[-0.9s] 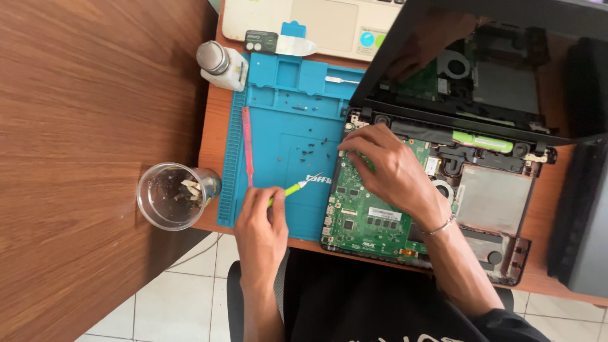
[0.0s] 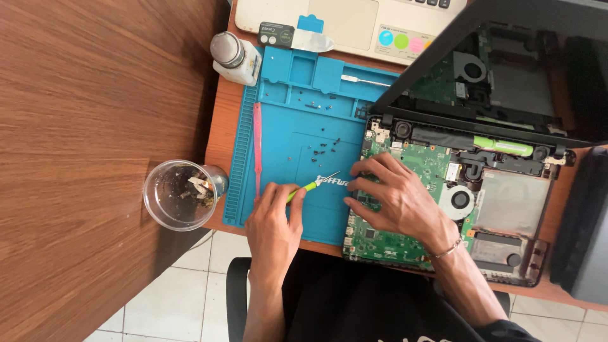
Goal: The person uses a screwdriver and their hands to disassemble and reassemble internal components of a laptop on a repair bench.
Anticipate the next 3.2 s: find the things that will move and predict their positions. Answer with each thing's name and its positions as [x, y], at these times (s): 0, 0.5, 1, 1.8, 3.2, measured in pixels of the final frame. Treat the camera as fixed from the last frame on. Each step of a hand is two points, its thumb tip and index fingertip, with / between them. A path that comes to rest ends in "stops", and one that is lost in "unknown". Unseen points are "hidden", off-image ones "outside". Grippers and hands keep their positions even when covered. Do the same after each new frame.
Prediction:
green-handled screwdriver: [309, 187] [318, 183] [348, 177] [361, 190] [300, 157]
black laptop with exposed motherboard: [463, 156] [466, 156] [473, 154] stops
left hand: [301, 191]/[296, 192] [309, 187]/[304, 192] [337, 186]/[350, 189] [347, 196]/[363, 203] [291, 169]/[296, 169]
right hand: [348, 201]/[355, 190] [358, 201]/[357, 194] [529, 174]/[574, 154] [523, 178]/[574, 162] [505, 176]/[536, 159]

